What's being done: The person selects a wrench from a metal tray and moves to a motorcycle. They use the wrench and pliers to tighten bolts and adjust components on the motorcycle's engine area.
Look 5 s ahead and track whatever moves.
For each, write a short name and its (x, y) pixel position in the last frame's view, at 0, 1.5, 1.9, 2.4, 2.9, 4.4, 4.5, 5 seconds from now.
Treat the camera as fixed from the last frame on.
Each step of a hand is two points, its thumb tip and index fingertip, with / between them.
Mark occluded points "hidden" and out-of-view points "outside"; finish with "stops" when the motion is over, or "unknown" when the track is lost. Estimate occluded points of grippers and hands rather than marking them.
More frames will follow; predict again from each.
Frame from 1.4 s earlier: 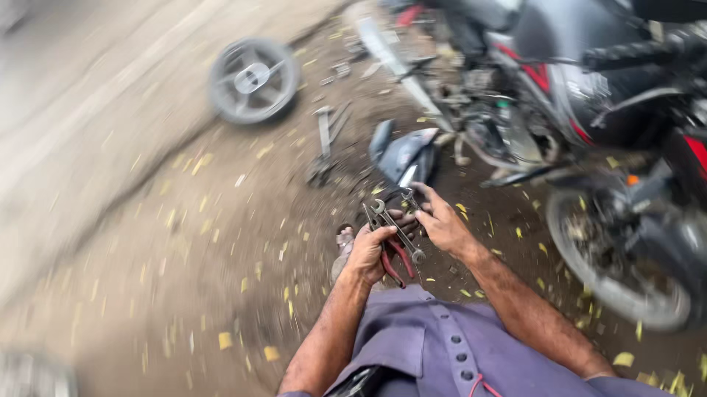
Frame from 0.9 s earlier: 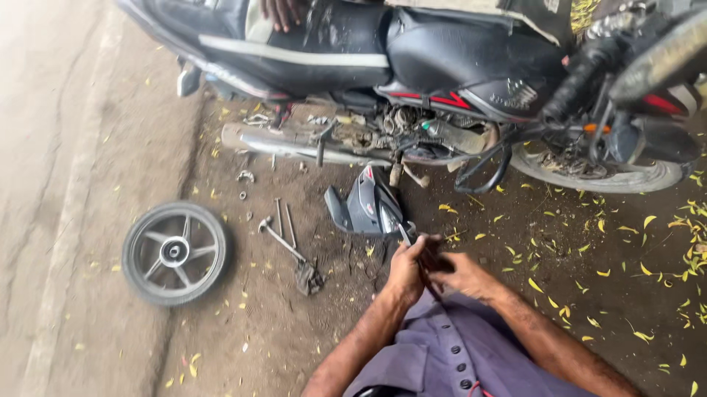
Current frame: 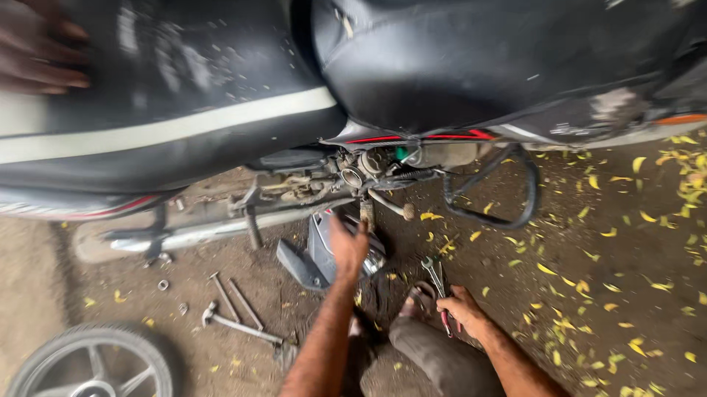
red-handled pliers: (446, 312) (383, 268) (383, 268) (403, 250) hidden (398, 291) (400, 265) (394, 226)
larger steel wrench: (433, 276) hidden hidden (400, 234) (400, 226) (399, 236) stops
green and yellow screwdriver: (442, 280) (417, 275) (417, 275) (417, 275) hidden hidden hidden hidden
silver carburetor: (365, 168) (361, 160) (360, 160) (357, 156) (352, 161) (356, 154) (355, 158) (360, 158)
left hand: (364, 219)/(335, 207) (370, 171)/(337, 152) (368, 170)/(333, 150) (365, 169)/(329, 153) (360, 174)/(326, 153) (365, 167)/(333, 150) (364, 170)/(331, 153) (368, 169)/(338, 154)
right hand: (439, 302)/(440, 304) (405, 184)/(407, 178) (416, 192)/(419, 193) (399, 241)/(399, 237) (391, 238)/(402, 232) (392, 272)/(392, 269) (404, 262)/(402, 252) (411, 200)/(408, 194)

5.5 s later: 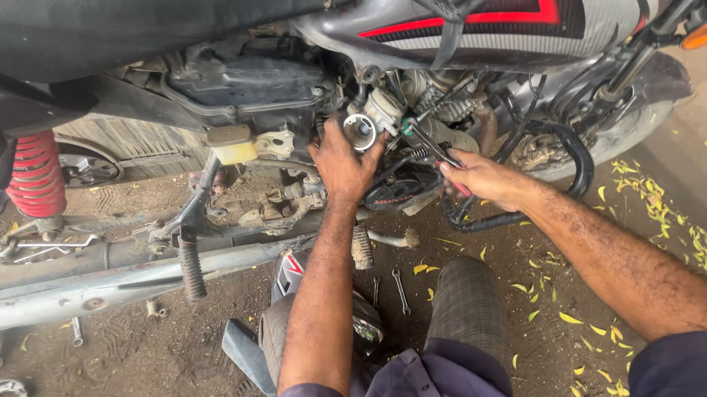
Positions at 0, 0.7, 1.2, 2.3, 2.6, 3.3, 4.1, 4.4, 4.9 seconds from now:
red-handled pliers: (442, 158) (470, 161) (459, 148) (452, 146) (438, 139) (446, 151) (445, 131) (447, 130) (460, 137)
silver carburetor: (372, 119) (371, 118) (368, 118) (372, 118) (373, 116) (372, 117) (367, 116) (364, 119) (356, 117)
left hand: (384, 135)/(343, 115) (381, 136)/(336, 113) (380, 134)/(335, 113) (382, 138)/(339, 113) (382, 137)/(339, 113) (386, 132)/(338, 112) (385, 129)/(339, 115) (381, 127)/(334, 118) (372, 126)/(323, 119)
right hand: (443, 168)/(437, 168) (471, 165)/(467, 179) (443, 151)/(438, 152) (441, 159)/(434, 136) (437, 161)/(432, 135) (437, 167)/(425, 149) (453, 173)/(438, 144) (453, 172)/(438, 139) (445, 171)/(435, 133)

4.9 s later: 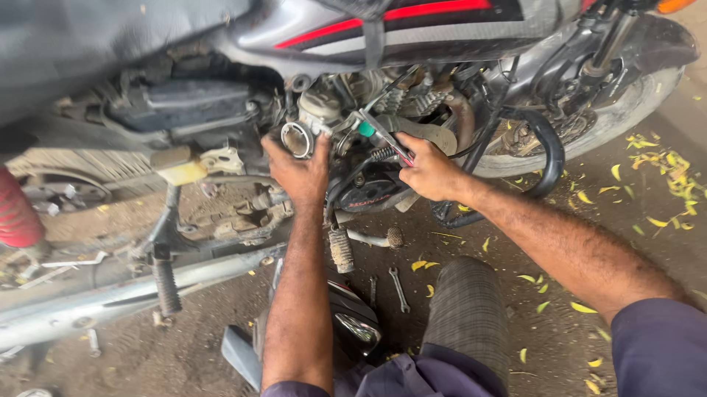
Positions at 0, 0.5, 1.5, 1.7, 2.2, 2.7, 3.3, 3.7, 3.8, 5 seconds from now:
red-handled pliers: (389, 140) (390, 143) (386, 140) (390, 139) (382, 145) (380, 151) (381, 149) (402, 182) (398, 184) (392, 204)
silver carburetor: (309, 124) (333, 131) (300, 131) (303, 134) hidden hidden hidden (301, 122) (304, 119) (313, 124)
left hand: (324, 131)/(276, 129) (348, 253)/(273, 222) (345, 133)/(337, 92) (350, 115)/(342, 81) (349, 134)/(341, 80) (346, 141)/(343, 101) (347, 137)/(349, 98) (310, 144)/(257, 133) (312, 143)/(262, 133) (294, 108)/(296, 109)
right hand: (404, 170)/(392, 132) (404, 175)/(389, 139) (390, 160)/(380, 139) (395, 156)/(389, 128) (379, 168)/(374, 127) (376, 182)/(371, 136) (390, 179)/(377, 137) (412, 193)/(391, 177) (407, 197)/(383, 177) (384, 218)/(379, 214)

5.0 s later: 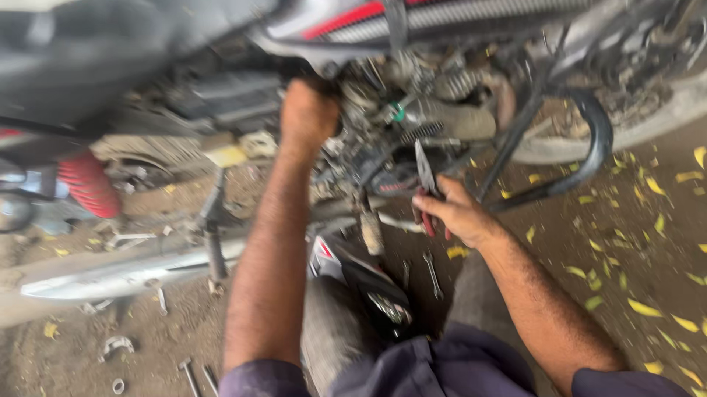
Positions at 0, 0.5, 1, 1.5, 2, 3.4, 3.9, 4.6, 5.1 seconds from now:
red-handled pliers: (428, 187) (451, 288) (418, 302) stops
larger steel wrench: (433, 276) (433, 276) (425, 262) (416, 273) (378, 104) (412, 248) stops
green and yellow screwdriver: hidden (483, 305) (483, 305) (483, 305) (483, 305) (483, 305) (483, 305) (426, 280) (397, 122)
silver carburetor: (351, 108) (346, 108) (340, 107) (341, 103) (349, 112) hidden hidden (342, 123) (350, 112)
right hand: (418, 201)/(414, 198) (437, 286)/(440, 284) (427, 276)/(431, 280) (425, 270)/(422, 268) (404, 108)/(397, 97) (414, 318)/(416, 317) (469, 305)/(487, 310) (422, 299)/(415, 290) (428, 147)/(404, 119)

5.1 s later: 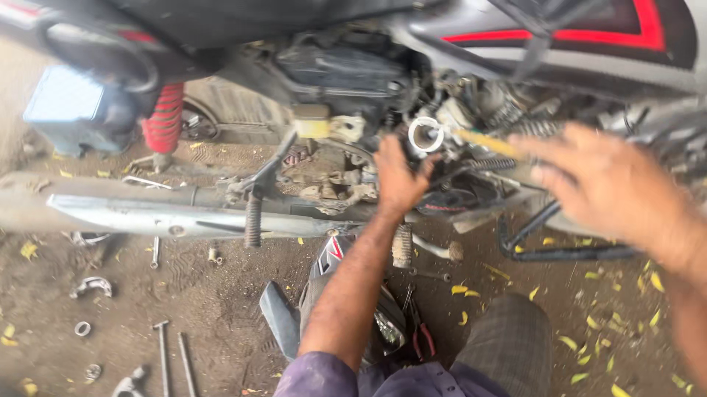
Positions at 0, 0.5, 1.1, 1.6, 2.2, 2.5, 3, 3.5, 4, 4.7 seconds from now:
green and yellow screwdriver: (508, 149) (456, 96) (461, 104) (462, 116) (469, 119) (467, 123) (467, 119) (445, 136) (525, 218) (463, 301)
silver carburetor: (440, 127) (449, 132) (450, 135) (450, 137) (450, 135) (448, 135) (451, 137) (451, 143) (448, 137) (450, 134)
left hand: (439, 159)/(403, 136) (439, 158)/(418, 131) (440, 160)/(420, 131) (439, 159)/(422, 134) (440, 158)/(423, 132) (438, 158)/(419, 131) (439, 159)/(422, 134) (439, 165)/(422, 139) (438, 163)/(415, 115) (436, 114)/(432, 109)
right hand: (537, 181)/(517, 148) (503, 95)/(482, 93) (502, 108)/(487, 97) (508, 140)/(486, 106) (519, 143)/(497, 111) (516, 144)/(498, 121) (514, 153)/(496, 115) (481, 158)/(467, 132) (517, 248)/(513, 232) (453, 308)/(452, 311)

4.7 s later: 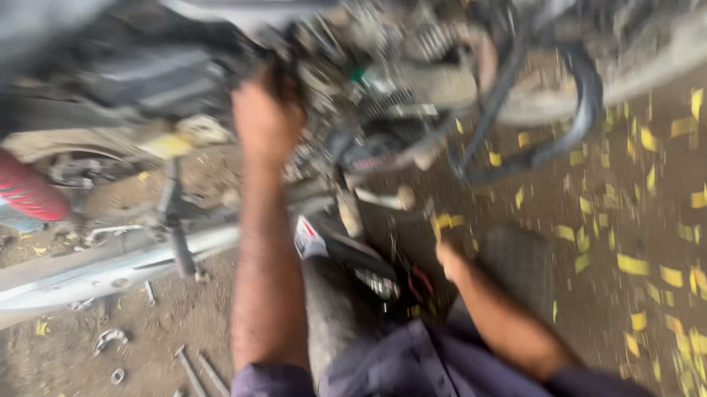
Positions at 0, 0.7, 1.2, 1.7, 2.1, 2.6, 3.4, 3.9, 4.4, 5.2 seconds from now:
red-handled pliers: (415, 278) (412, 276) (394, 243) (372, 244) (204, 168) (208, 120) (234, 144) (203, 118) (232, 163) (409, 282)
green and yellow screwdriver: (439, 234) (471, 235) stops
silver carburetor: (315, 88) (306, 91) (310, 91) (317, 94) (301, 104) (311, 97) (300, 96) (307, 105) (309, 94) (307, 112)
left hand: (285, 74)/(283, 68) (285, 81)/(280, 82) (307, 108)/(275, 75) (332, 136)/(278, 76) (194, 168)/(195, 141) (181, 126)/(180, 94) (182, 134)/(188, 145) (157, 97)/(161, 92) (241, 106)/(246, 81) (283, 91)/(288, 94)
right hand: (436, 241)/(438, 243) (411, 266)/(411, 267) (401, 243)/(409, 255) (380, 251)/(365, 243) (211, 176)/(204, 150) (213, 110)/(204, 94) (238, 111)/(227, 132) (199, 88)/(185, 89) (231, 166)/(224, 157) (420, 238)/(426, 220)

